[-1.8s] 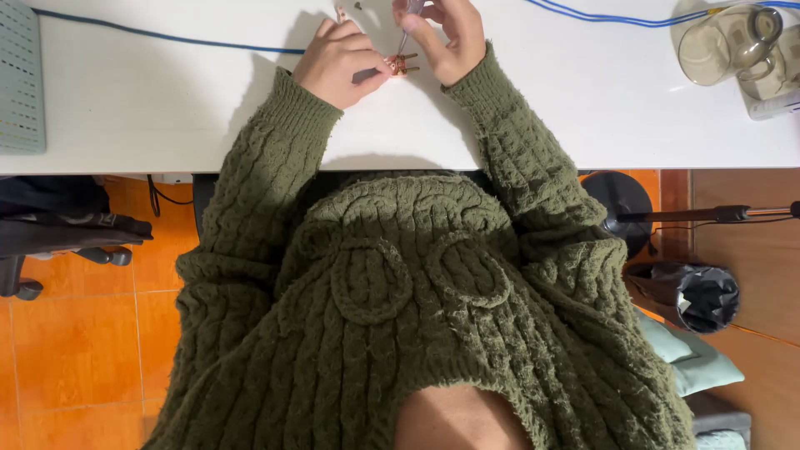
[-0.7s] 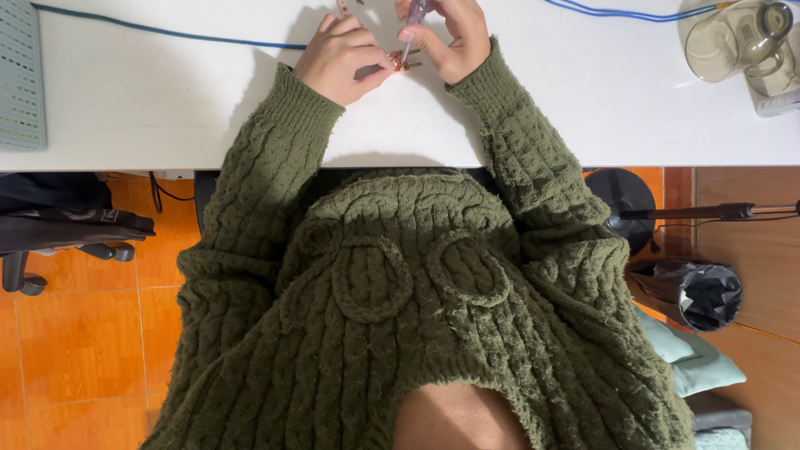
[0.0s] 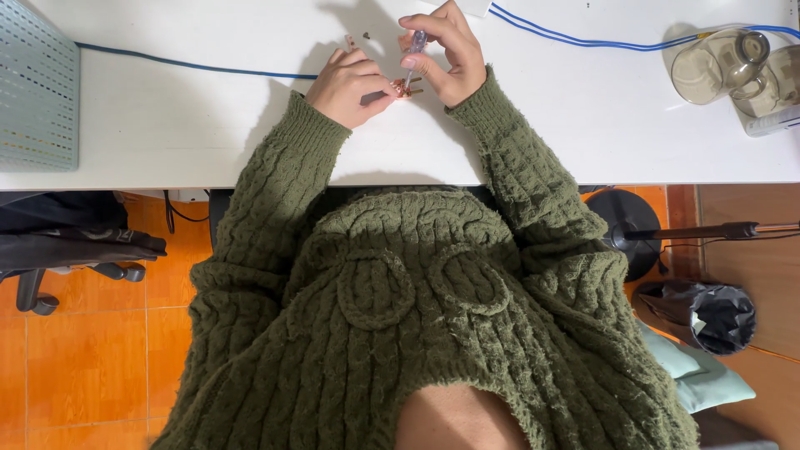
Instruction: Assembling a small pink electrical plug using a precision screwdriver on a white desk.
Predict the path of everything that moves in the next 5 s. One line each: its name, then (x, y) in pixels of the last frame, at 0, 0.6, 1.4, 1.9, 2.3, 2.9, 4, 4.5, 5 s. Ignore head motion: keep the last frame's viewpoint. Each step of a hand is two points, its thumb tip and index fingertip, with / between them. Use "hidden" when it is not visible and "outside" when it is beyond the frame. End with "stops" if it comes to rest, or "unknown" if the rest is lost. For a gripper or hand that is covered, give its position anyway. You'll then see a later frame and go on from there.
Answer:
clear-handled precision screwdriver: (415, 53) (418, 51) (423, 71) (423, 82) (423, 79) (424, 78) (421, 71) (422, 60) (488, 20)
right hand: (406, 56)/(405, 22) (417, 52)/(408, 15) (401, 79)/(405, 66) (399, 91)/(399, 88) (400, 93)/(403, 87) (396, 94)/(410, 86) (397, 79)/(404, 71) (415, 57)/(403, 59) (475, 11)/(473, 10)

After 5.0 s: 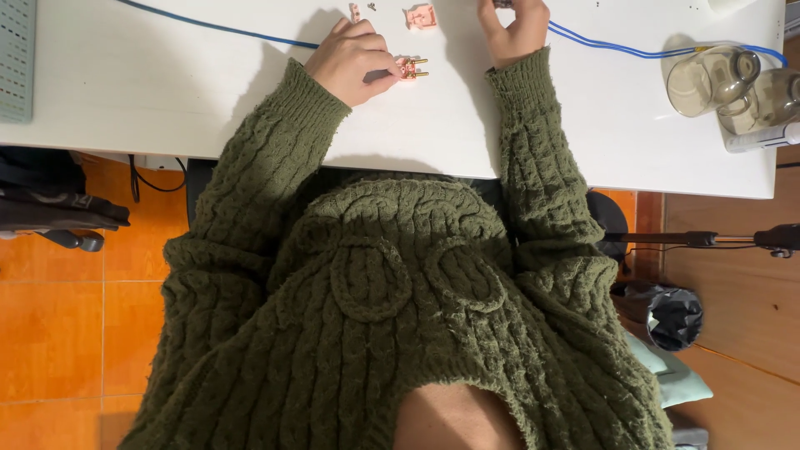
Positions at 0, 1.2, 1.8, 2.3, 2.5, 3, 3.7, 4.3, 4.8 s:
clear-handled precision screwdriver: (504, 4) outside stops
dark blue cable: (212, 26) (212, 26) (212, 26) (235, 15) (236, 18) (234, 20) (229, 19) (222, 19) (219, 21)
left hand: (397, 70)/(393, 81) (402, 74)/(401, 76) (401, 80)/(398, 72) (398, 54)/(394, 49) (390, 53)/(400, 53) (386, 53)/(402, 57) (395, 63)/(408, 53) stops
right hand: outside (409, 70)/(415, 63) (410, 71)/(412, 66) (405, 77)/(413, 54) (406, 77)/(412, 54) (405, 76)/(412, 54) (415, 62)/(422, 60) (423, 61)/(427, 56) (423, 68)/(424, 55)

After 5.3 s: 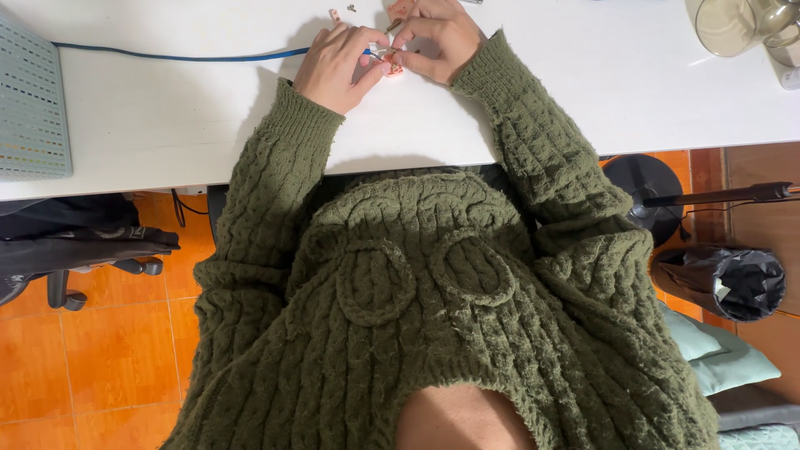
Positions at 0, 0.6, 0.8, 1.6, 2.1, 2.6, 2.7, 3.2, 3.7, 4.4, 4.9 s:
brass plug pin: hidden (406, 62) hidden hidden hidden (406, 58) (407, 58) (397, 44) (397, 56) stops
left hand: (384, 65)/(384, 46) (377, 49)/(380, 35) (370, 41)/(375, 29) (324, 48)/(355, 20) (393, 46)/(393, 34) (373, 39)/(379, 31) (372, 40)/(378, 36) (391, 49)/(384, 46) (394, 56)/(388, 58) (396, 80)/(389, 47) (395, 81)/(383, 46)
right hand: (389, 58)/(394, 46) (404, 46)/(409, 40) (394, 54)/(402, 45) (393, 48)/(395, 39) (388, 39)/(386, 48) (402, 58)/(407, 53) (409, 55)/(406, 52) (393, 41)/(398, 44) (392, 51)/(388, 53) (401, 39)/(394, 42) (387, 29)/(387, 33)

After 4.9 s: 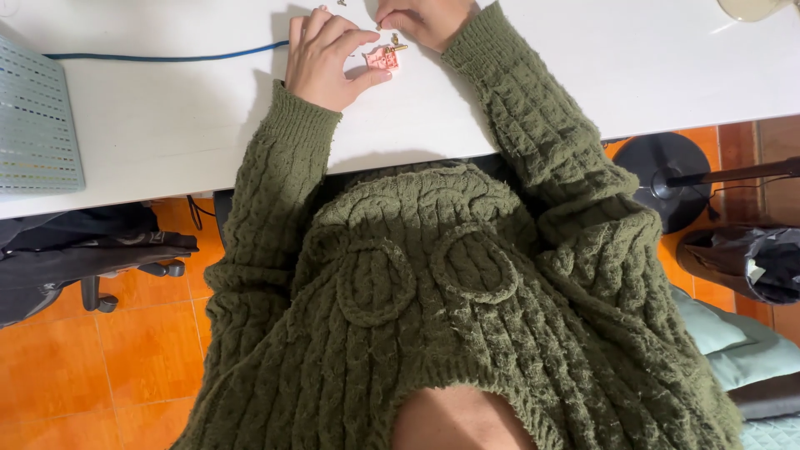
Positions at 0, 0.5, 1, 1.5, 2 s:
brass plug pin: (380, 24) (401, 22) (399, 32) (393, 35) (385, 38)
left hand: (390, 74)/(375, 39) (389, 72)/(379, 55) (393, 74)/(382, 45) (401, 80)/(395, 34) (381, 39)/(378, 30)
right hand: (378, 20)/(379, 24) (395, 21)/(393, 23) (396, 28)/(398, 30) (399, 30)/(399, 35) (388, 38)/(385, 38)

